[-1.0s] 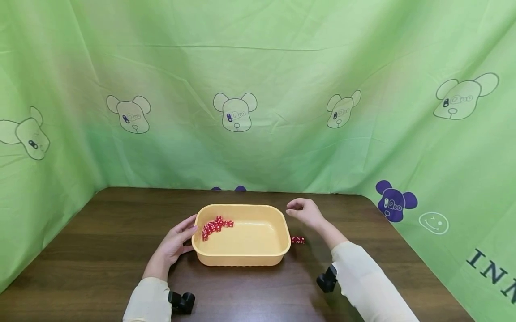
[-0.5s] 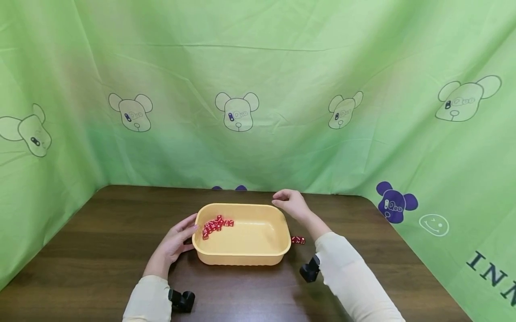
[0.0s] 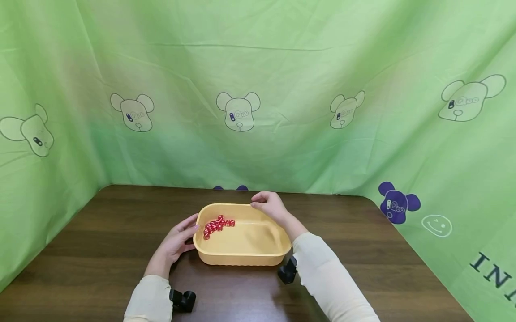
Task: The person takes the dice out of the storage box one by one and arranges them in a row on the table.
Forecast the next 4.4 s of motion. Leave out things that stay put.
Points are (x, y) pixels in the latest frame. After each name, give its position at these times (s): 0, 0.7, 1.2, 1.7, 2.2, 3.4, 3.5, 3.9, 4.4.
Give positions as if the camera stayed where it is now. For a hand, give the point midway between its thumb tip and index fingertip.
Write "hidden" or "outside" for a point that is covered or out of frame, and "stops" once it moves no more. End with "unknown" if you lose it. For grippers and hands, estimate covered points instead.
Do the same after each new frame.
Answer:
right hand: (265, 203) (246, 211) (243, 215) (245, 219) (245, 222) (245, 229) (245, 228) (245, 224) (252, 217)

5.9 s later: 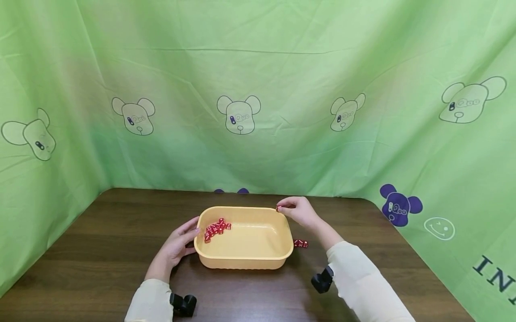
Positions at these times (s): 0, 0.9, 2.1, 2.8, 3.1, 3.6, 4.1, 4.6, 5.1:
red die with white dots: (279, 209) (307, 226) (311, 243) stops
right hand: (291, 208) (319, 224) (324, 243) (322, 243) (323, 241) (324, 225) (319, 213) (303, 206) (280, 204)

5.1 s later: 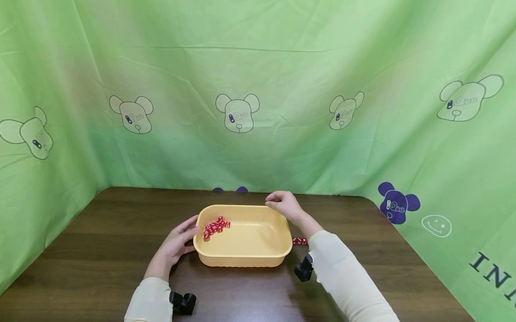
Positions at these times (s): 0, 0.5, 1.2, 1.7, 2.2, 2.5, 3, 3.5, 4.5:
right hand: (280, 202) (261, 205) (239, 216) (233, 223) (232, 227) stops

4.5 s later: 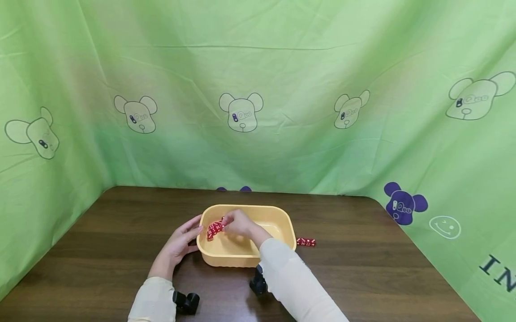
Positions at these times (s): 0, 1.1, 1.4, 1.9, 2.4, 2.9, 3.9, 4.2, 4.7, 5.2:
red die with white dots: (223, 223) (253, 210) (264, 205) (281, 205) (302, 214) (311, 226) (319, 240) stops
right hand: (238, 230) (265, 211) (277, 206) (296, 206) (317, 215) (325, 227) (333, 240) stops

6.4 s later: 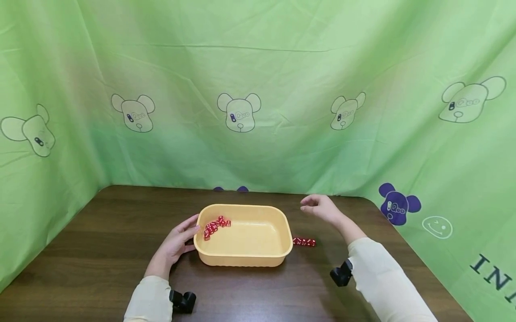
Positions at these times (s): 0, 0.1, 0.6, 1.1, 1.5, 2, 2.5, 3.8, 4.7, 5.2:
right hand: (315, 206) (311, 204) (288, 201) (266, 206) (252, 210) (240, 217) (240, 219) (241, 229) (241, 229) (247, 220)

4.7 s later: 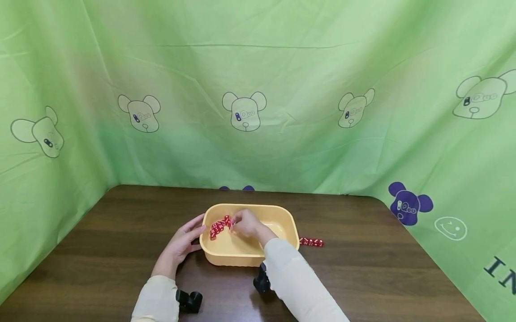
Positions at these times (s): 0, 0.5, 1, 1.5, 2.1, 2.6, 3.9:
red die with white dots: (233, 224) (240, 218) (251, 211) (264, 207) (282, 207) (303, 210) (329, 240)
right hand: (246, 229) (253, 220) (264, 213) (277, 209) (296, 209) (316, 212) (341, 240)

